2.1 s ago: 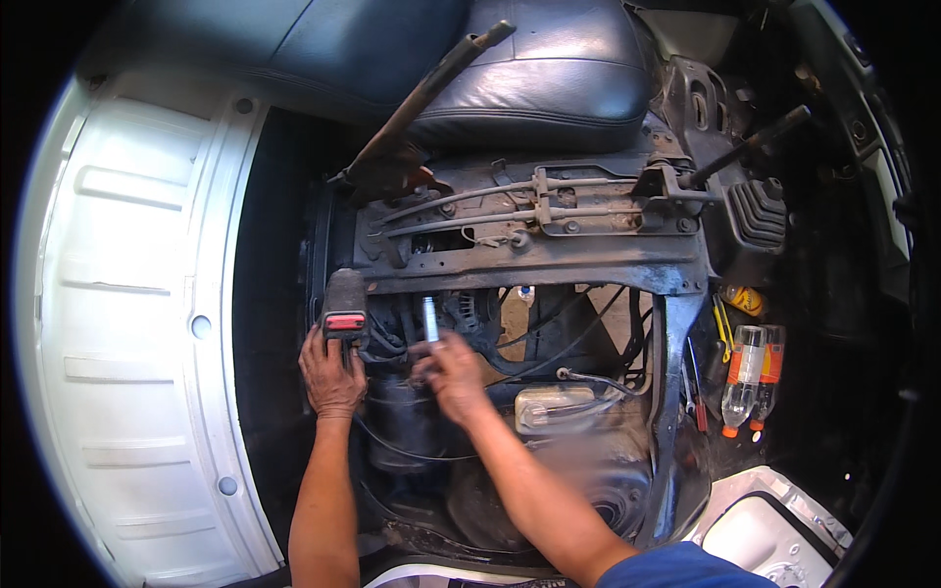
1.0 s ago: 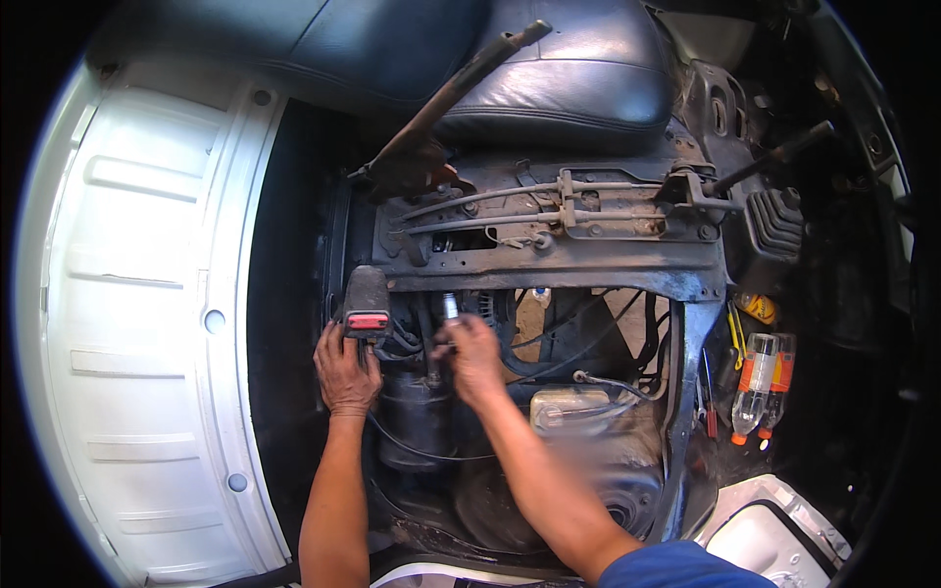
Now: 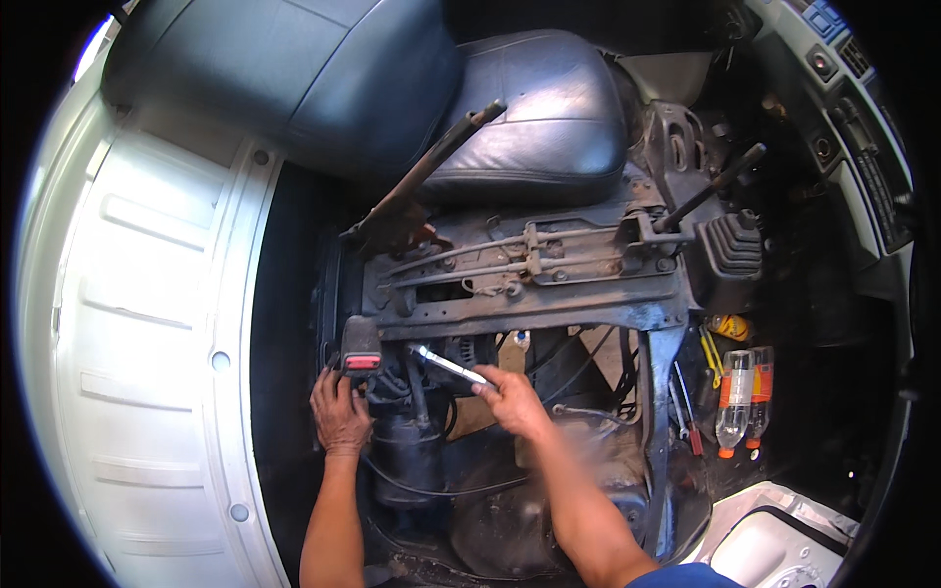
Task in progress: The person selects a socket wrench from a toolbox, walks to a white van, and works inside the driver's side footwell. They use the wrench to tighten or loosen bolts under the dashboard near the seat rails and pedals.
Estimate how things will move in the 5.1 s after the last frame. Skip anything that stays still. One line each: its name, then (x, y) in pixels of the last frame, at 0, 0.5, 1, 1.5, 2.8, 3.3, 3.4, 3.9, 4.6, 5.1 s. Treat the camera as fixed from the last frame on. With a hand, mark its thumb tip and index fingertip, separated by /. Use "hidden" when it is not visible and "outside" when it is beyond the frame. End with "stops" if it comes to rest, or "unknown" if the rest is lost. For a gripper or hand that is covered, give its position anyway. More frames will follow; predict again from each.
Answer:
chrome ratchet socket wrench: (453, 367) (509, 419) (498, 437) (487, 437) hidden (494, 435) (486, 435) (489, 417) (479, 400) (483, 387)
left hand: (355, 396)/(345, 378) (427, 345)/(418, 337) (428, 326)/(416, 301) (406, 321)/(392, 301) (395, 321)/(383, 301) (436, 314)/(418, 296) (441, 304)/(425, 283) (438, 304)/(426, 280) (432, 316)/(415, 291) (426, 321)/(407, 298)
right hand: (476, 387)/(474, 375) (522, 424)/(527, 418) (513, 444)/(515, 439) (506, 441)/(506, 438) (495, 434)/(496, 435) (508, 443)/(512, 437) (503, 441)/(508, 434) (502, 427)/(512, 421) (500, 414)/(504, 405) (503, 403)/(503, 391)

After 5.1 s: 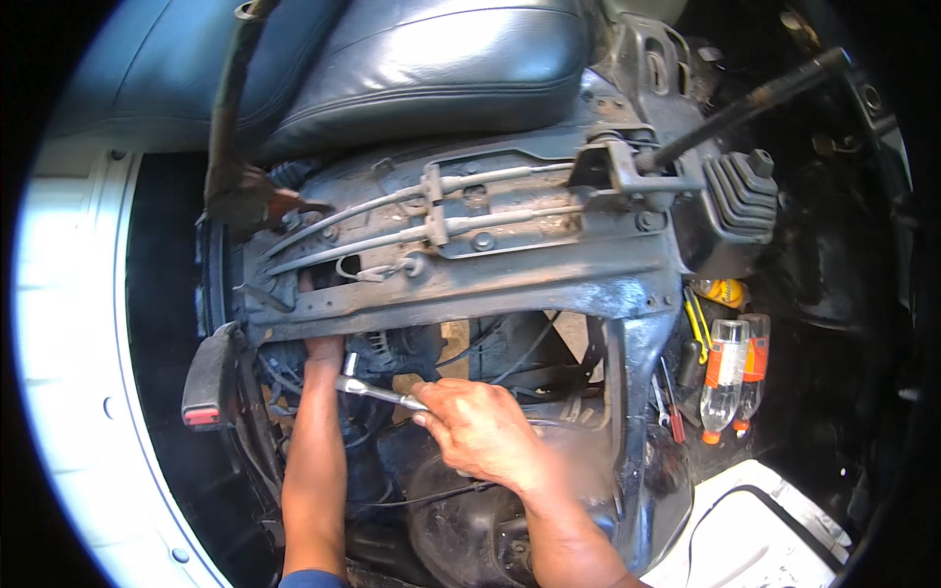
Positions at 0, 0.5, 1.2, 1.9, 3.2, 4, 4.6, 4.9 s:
chrome ratchet socket wrench: (394, 398) (396, 397) (400, 405) (383, 453) (396, 436) (393, 436) (395, 430) (398, 428)
right hand: (421, 419)/(421, 401) (420, 418)/(426, 407) (422, 424)/(427, 409) (392, 473)/(403, 451) (365, 446)/(400, 437) (366, 450)/(404, 441) (367, 443)/(398, 433) (368, 443)/(395, 430)

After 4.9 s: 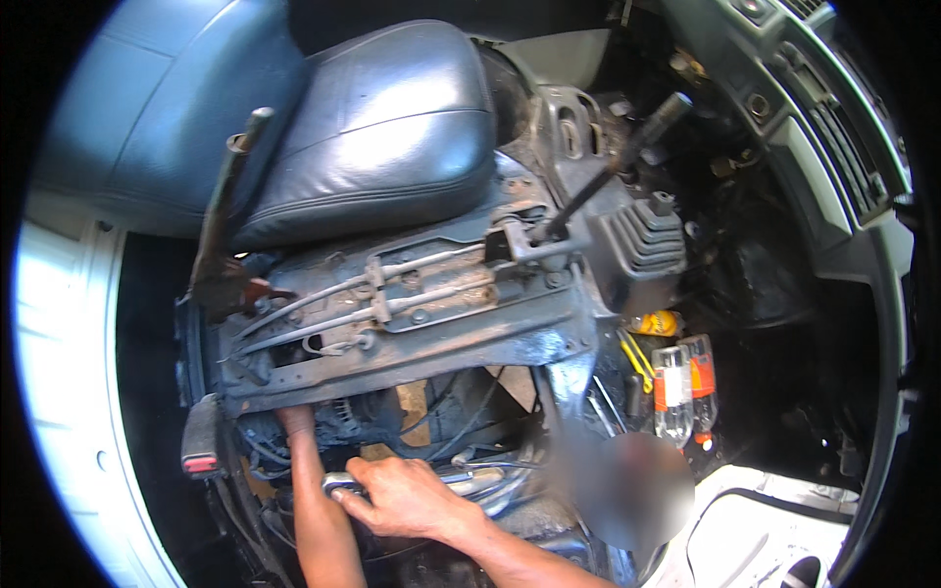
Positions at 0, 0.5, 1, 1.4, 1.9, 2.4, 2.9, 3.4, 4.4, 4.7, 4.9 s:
chrome ratchet socket wrench: (368, 481) (359, 486) (373, 479) (376, 477) (352, 465) (371, 452) (332, 401) (349, 411) (325, 412) (301, 417) (330, 408)
left hand: (301, 373)/(286, 361) (296, 376)/(282, 362) (287, 381)/(273, 367) (281, 380)/(268, 364) (296, 378)/(281, 360) (320, 372)/(308, 350) (315, 379)/(303, 359) (311, 387)/(301, 369) (300, 377)/(280, 354) stops
right hand: (343, 494)/(365, 484) (339, 492)/(359, 484) (339, 489)/(358, 484) (339, 487)/(357, 476) (347, 475)/(368, 469) (358, 453)/(359, 442) (329, 416)/(327, 404) (327, 392)/(329, 402) (322, 421)/(333, 415) (298, 436)/(306, 414) (332, 419)/(330, 420)

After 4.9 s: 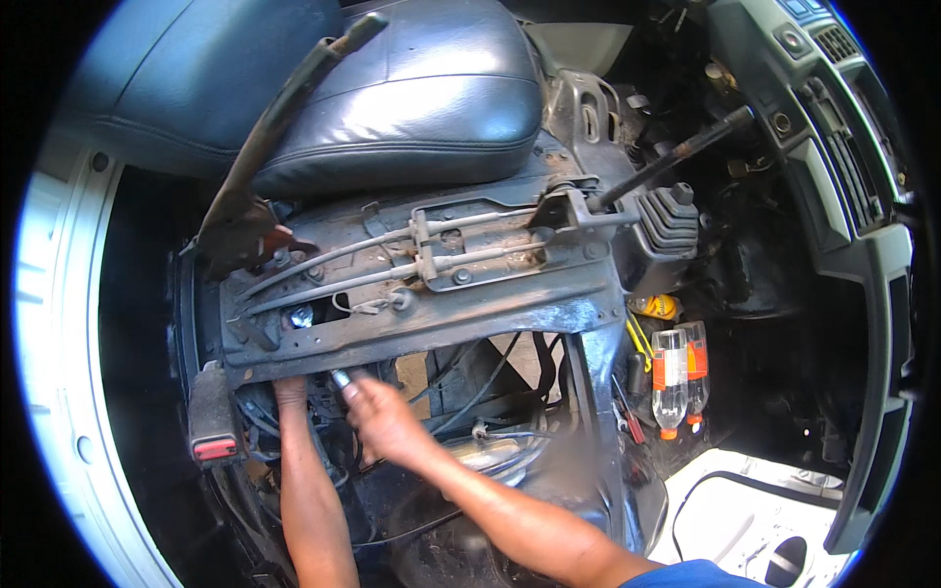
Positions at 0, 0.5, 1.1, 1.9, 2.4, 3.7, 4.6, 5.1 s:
chrome ratchet socket wrench: (340, 378) (382, 364) (370, 374) (338, 385) (320, 391) (333, 390) (347, 380) (379, 365)
left hand: (298, 347)/(279, 322) (301, 342)/(285, 316) (303, 333)/(288, 308) (306, 339)/(291, 315) (303, 344)/(291, 321) (315, 338)/(309, 333) stops
right hand: (344, 390)/(338, 391) (378, 362)/(377, 362) (365, 390)/(367, 384) (425, 319)/(418, 316) (328, 423)/(340, 415) (335, 422)/(353, 412) (351, 401)/(369, 390) (390, 376)/(398, 371)

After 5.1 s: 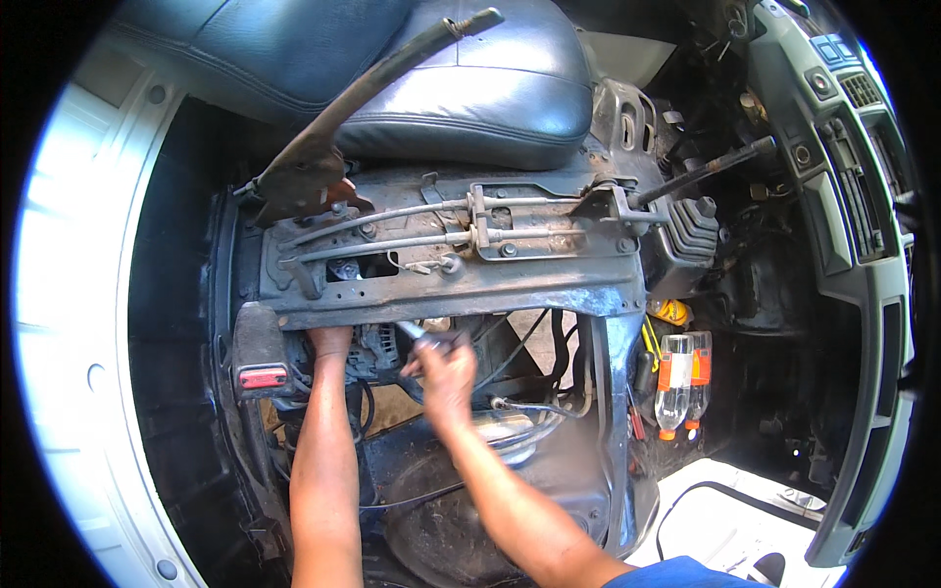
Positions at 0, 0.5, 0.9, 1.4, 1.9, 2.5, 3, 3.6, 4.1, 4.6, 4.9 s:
chrome ratchet socket wrench: (409, 329) (377, 338) (349, 347) (434, 324) (439, 319) (407, 324) (361, 342) (365, 342) (342, 349) (352, 348) (437, 322)
left hand: (345, 298)/(338, 293) (347, 298)/(338, 288) (337, 297)/(332, 293) (334, 293)/(323, 284) (326, 294)/(314, 281) (333, 298)/(321, 286) (320, 294)/(316, 288) (330, 300)/(319, 290) (326, 299)/(313, 284) (317, 297)/(307, 288) (328, 297)/(313, 284)
right hand: (419, 341)/(426, 338) (473, 268)/(473, 258) (355, 381)/(372, 372) (426, 322)/(429, 316) (441, 297)/(447, 282) (405, 334)/(402, 327) (372, 363)/(383, 351) (384, 359)/(382, 345) (345, 382)/(360, 365) (362, 368)/(373, 361) (436, 313)/(432, 312)

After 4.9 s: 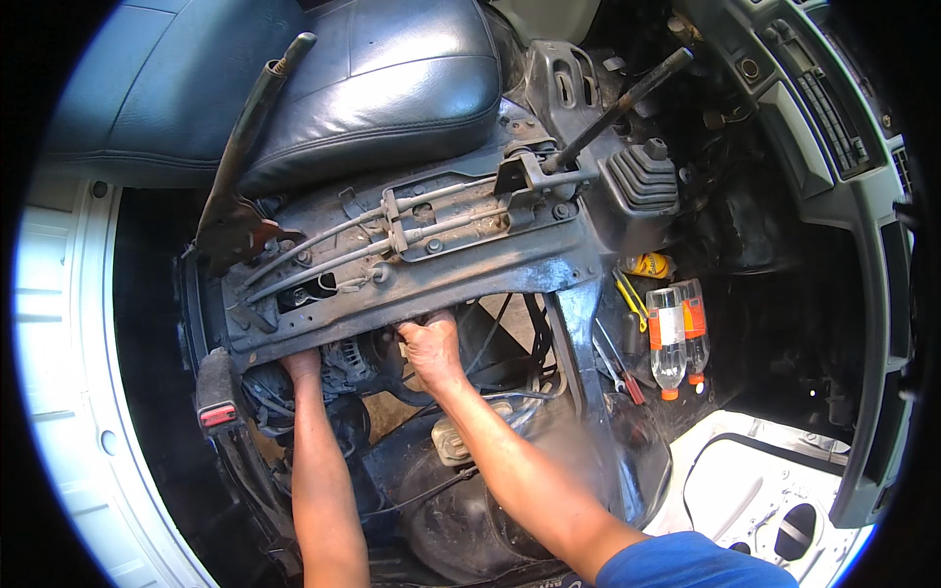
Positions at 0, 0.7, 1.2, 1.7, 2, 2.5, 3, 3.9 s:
chrome ratchet socket wrench: (394, 328) (345, 350) (375, 345) (384, 346) (384, 347) (394, 341) stops
left hand: (304, 322)/(289, 311) (311, 322)/(303, 316) (309, 320)/(292, 309) (309, 321)/(280, 301) (298, 316)/(269, 298) (299, 297)/(272, 277) (309, 314)/(284, 290) (284, 308)/(267, 287)
right hand: (391, 319)/(388, 319) (343, 361)/(338, 340) (397, 368)/(395, 347) (404, 366)/(404, 346) (402, 365)/(406, 348) (406, 358)/(412, 342) (410, 356)/(415, 343) (404, 352)/(409, 338)

